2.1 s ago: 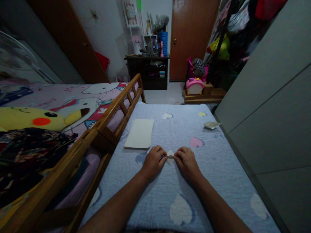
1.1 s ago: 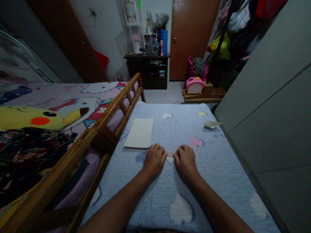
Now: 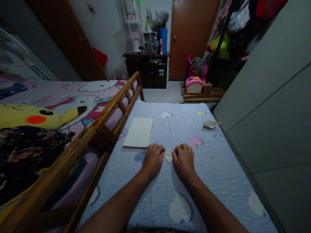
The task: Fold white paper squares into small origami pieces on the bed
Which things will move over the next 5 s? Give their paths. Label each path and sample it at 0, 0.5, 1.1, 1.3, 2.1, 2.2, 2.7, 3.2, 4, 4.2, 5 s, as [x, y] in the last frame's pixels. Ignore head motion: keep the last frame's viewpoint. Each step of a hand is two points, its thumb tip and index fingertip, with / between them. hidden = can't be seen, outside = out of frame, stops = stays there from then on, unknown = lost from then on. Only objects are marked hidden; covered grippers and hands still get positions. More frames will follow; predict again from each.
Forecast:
left hand: [163, 152]/[165, 154] [167, 160]/[172, 154] [166, 163]/[170, 159] [165, 163]/[171, 156] [165, 163]/[170, 154] [165, 162]/[170, 154] [166, 157]/[169, 153] [168, 156]/[171, 156] [170, 158]/[171, 162] [167, 158]/[169, 161] [168, 161]/[166, 164]
right hand: [174, 152]/[174, 153] [174, 152]/[175, 152] [174, 153]/[176, 149] [174, 153]/[176, 149] [177, 153]/[176, 150] [177, 153]/[175, 151] [173, 155]/[174, 155] [174, 156]/[173, 156] [175, 159]/[171, 160] [176, 162]/[170, 160] [172, 160]/[169, 161]

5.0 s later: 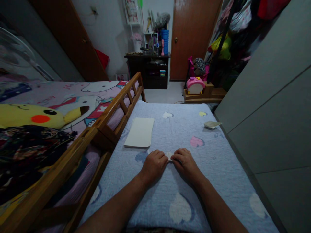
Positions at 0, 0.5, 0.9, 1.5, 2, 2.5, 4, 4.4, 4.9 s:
left hand: [169, 161]/[167, 163] [167, 157]/[165, 160] [167, 156]/[165, 159] [166, 156]/[165, 159] [166, 155]/[164, 158] [165, 158]/[164, 159] [163, 165]/[168, 159] [163, 165]/[168, 160] [162, 166]/[169, 156]
right hand: [173, 160]/[170, 161] [173, 155]/[173, 157] stops

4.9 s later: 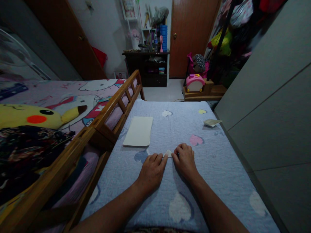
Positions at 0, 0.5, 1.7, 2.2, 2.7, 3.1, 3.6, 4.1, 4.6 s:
left hand: [162, 165]/[168, 155] [161, 165]/[166, 158] [160, 166]/[169, 155] [160, 166]/[168, 156] [160, 167]/[168, 157] [160, 166]/[168, 156] [161, 165]/[167, 153] [166, 155]/[169, 154] [169, 155]/[171, 157]

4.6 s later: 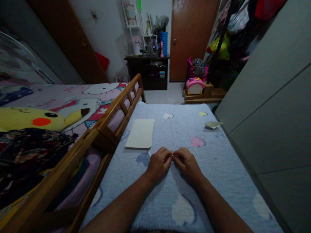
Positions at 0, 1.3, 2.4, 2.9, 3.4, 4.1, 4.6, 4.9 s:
left hand: [171, 157]/[173, 159] [162, 158]/[170, 156] [166, 156]/[167, 159] [166, 155]/[168, 158] [166, 154]/[168, 155] [168, 154]/[168, 146] unknown
right hand: [174, 157]/[173, 158] [183, 156]/[181, 156] [180, 157]/[176, 156] [176, 156]/[177, 161] [176, 155]/[178, 160] [174, 155]/[173, 158] [173, 155]/[171, 159] [171, 159]/[169, 160]

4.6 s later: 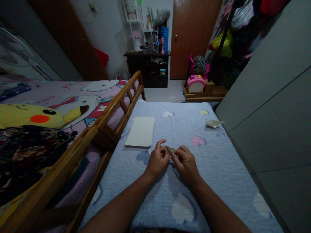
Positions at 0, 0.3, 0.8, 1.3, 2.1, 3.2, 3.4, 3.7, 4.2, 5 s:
white origami paper boat: [170, 151] [169, 155] [168, 156] [168, 157] [170, 156] [172, 156] [172, 156] [171, 154] [171, 153] [174, 159]

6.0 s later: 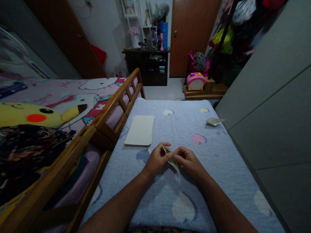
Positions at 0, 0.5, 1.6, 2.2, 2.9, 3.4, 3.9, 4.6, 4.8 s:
white origami paper boat: [172, 160] [173, 158] [173, 154] [217, 131] [218, 130] [218, 131] [218, 129] stops
right hand: [173, 155]/[176, 158] [175, 152]/[177, 157] [187, 160]/[182, 163] [229, 135]/[228, 135] [229, 131]/[228, 130] [227, 131]/[226, 130] [228, 130]/[226, 130] [224, 127]/[225, 127] [222, 127]/[224, 127]

